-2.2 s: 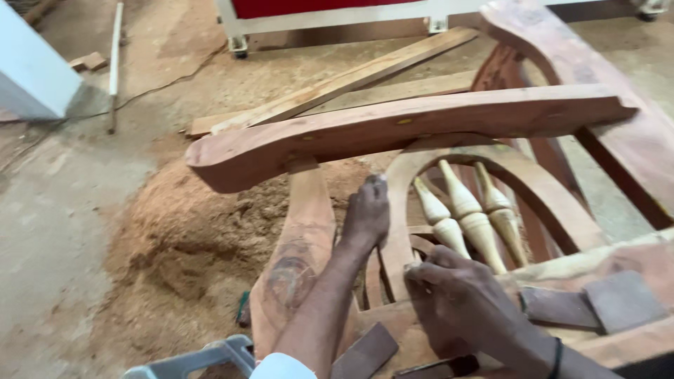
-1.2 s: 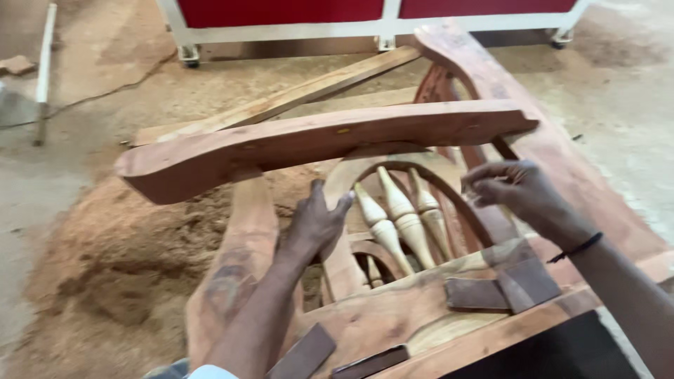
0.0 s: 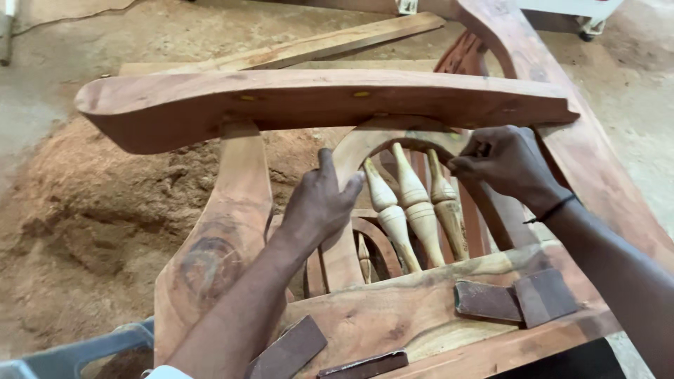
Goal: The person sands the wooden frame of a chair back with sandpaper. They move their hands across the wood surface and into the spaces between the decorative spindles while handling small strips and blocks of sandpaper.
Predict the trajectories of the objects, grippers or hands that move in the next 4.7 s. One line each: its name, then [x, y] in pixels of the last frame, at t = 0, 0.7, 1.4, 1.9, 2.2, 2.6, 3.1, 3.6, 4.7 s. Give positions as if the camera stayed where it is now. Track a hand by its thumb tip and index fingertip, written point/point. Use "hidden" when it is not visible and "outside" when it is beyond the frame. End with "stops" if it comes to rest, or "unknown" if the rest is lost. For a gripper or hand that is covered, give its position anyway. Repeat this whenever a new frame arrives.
small folded sandpaper piece: [463, 163] [506, 232] [458, 154] [451, 150] [500, 203] [490, 187] [490, 192] [477, 182] [488, 187]
right hand: [461, 167]/[475, 165] [487, 222]/[510, 180] [449, 160]/[475, 152] [436, 154]/[458, 144] [479, 200]/[516, 203] [476, 189]/[510, 192] [476, 193]/[510, 194] [463, 183]/[494, 180] [476, 193]/[507, 186]

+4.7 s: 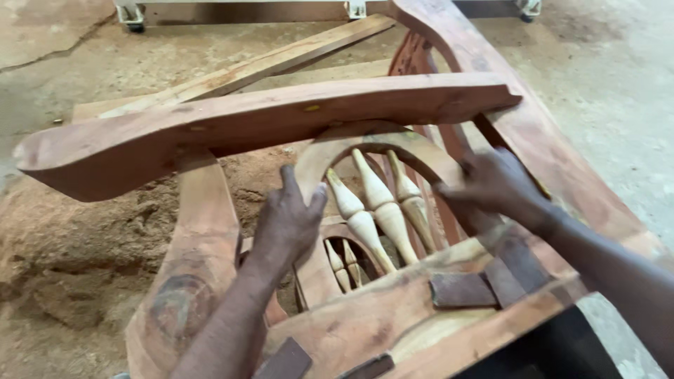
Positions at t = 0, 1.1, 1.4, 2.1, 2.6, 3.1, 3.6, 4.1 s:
small folded sandpaper piece: [449, 185] [462, 199] [414, 155] [433, 162] [472, 220] [470, 231] [469, 230] [451, 187]
left hand: [320, 187]/[285, 168] [319, 190]/[288, 172] [328, 188]/[290, 166] [332, 186]/[302, 168] [322, 190]/[295, 176] [319, 192]/[297, 177] [317, 194]/[294, 180] [320, 190]/[296, 173]
right hand: [438, 192]/[465, 182] [449, 204]/[481, 201] [405, 161]/[432, 150] [420, 173]/[448, 161] [465, 225]/[477, 221] [472, 236]/[476, 233] [462, 230]/[465, 224] [447, 200]/[455, 196]

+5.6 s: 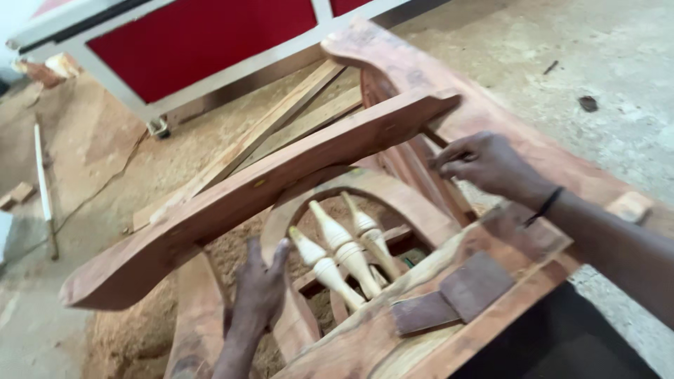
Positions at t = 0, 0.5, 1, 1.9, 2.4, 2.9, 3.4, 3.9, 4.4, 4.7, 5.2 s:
small folded sandpaper piece: [438, 164] [422, 189] [423, 193] [381, 166] [490, 153] [497, 141] [507, 148] [464, 151] [440, 108] [431, 114] [417, 116]
left hand: [284, 241]/[272, 238] [285, 243]/[268, 244] [283, 234]/[269, 231] [286, 231]/[273, 228] [295, 224]/[270, 208] [329, 295]/[287, 260] [323, 227]/[282, 204] [441, 197]/[407, 159] [421, 187]/[409, 167] [419, 191]/[411, 171] [419, 200]/[410, 173]
right hand: [441, 170]/[433, 164] [428, 203]/[418, 196] [454, 226]/[413, 192] [393, 182]/[386, 173] [493, 150]/[479, 142] [500, 143]/[493, 134] [504, 143]/[500, 142] [463, 153]/[464, 147] [443, 113]/[442, 114] [430, 114]/[432, 110] [416, 116]/[420, 110]

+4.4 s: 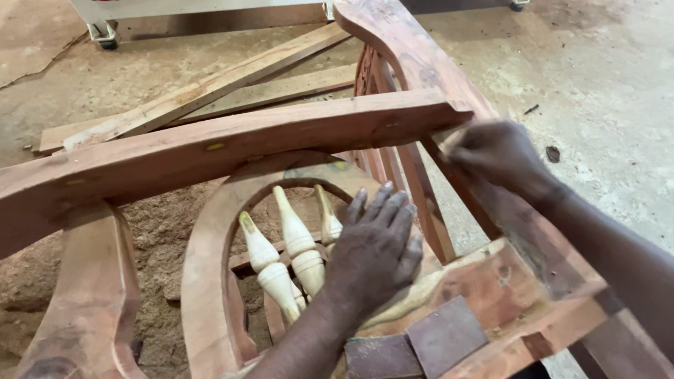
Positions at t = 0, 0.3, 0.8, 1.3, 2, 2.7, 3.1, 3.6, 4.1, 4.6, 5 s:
small folded sandpaper piece: [453, 145] [441, 149] [426, 147] [433, 148] [472, 191] [437, 146] [440, 152] [436, 154] [443, 152] [441, 154] [503, 190]
left hand: [416, 242]/[406, 209] [412, 247]/[406, 216] [409, 256]/[405, 217] [407, 258]/[404, 217] [408, 249]/[404, 214] [411, 257]/[410, 218] [407, 257]/[407, 220] [407, 261]/[408, 221] [409, 255]/[408, 215] [406, 254]/[407, 219] [410, 244]/[408, 219]
right hand: [455, 153]/[453, 153] [441, 149]/[443, 144] [425, 147]/[431, 141] [434, 154]/[437, 152] [458, 190]/[469, 189] [439, 148]/[443, 147] [436, 157]/[441, 150] [431, 155]/[440, 153] [436, 155]/[447, 149] [437, 157]/[447, 156] [497, 183]/[498, 187]

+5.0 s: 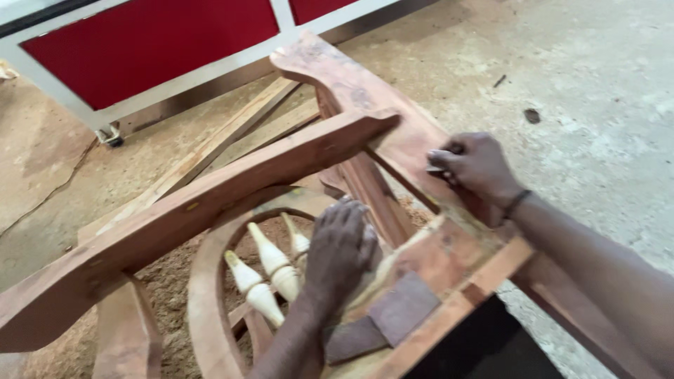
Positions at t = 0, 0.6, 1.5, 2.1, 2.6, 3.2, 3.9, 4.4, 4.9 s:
small folded sandpaper piece: [440, 162] [427, 163] [430, 230] [391, 195] hidden hidden [434, 262] stops
folded sandpaper strip with green backing: [355, 340] [355, 340] [355, 340] [355, 340] [355, 340] [387, 233] [422, 152] [397, 174] [368, 149]
left hand: [367, 230]/[364, 210] [354, 151]/[371, 171] [373, 354]/[362, 300] [343, 268]/[331, 256] [331, 223]/[328, 241] [321, 221]/[321, 240] [325, 223]/[324, 244] [326, 227]/[326, 243] [327, 232]/[328, 243]
right hand: [432, 158]/[436, 160] [417, 155]/[424, 156] [429, 208]/[430, 205] [395, 184]/[402, 170] [391, 314]/[378, 284] [407, 217]/[396, 219] [434, 149]/[441, 127] [397, 176]/[407, 160] [381, 161]/[392, 151]

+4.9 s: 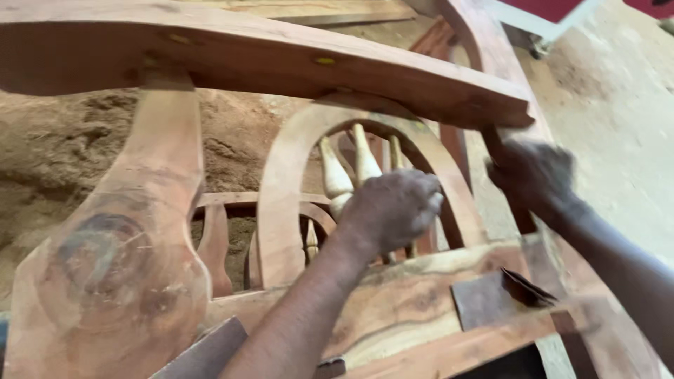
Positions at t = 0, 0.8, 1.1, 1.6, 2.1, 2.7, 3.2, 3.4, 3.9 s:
folded sandpaper strip with green backing: [494, 145] [510, 188] [494, 151] [500, 151] [478, 198] [488, 224] [511, 188] [506, 159] [513, 195]
left hand: [437, 198]/[422, 208] [439, 206]/[428, 208] [439, 206]/[429, 212] [440, 209]/[431, 212] [434, 217]/[436, 208] [430, 213]/[433, 207] [432, 214]/[434, 210] stops
right hand: [490, 165]/[508, 164] [506, 191]/[526, 195] [493, 150]/[508, 152] [496, 158]/[505, 160] [488, 222]/[483, 202] [496, 236]/[495, 231] [506, 190]/[516, 191] [504, 180]/[504, 179] [510, 197]/[511, 193]

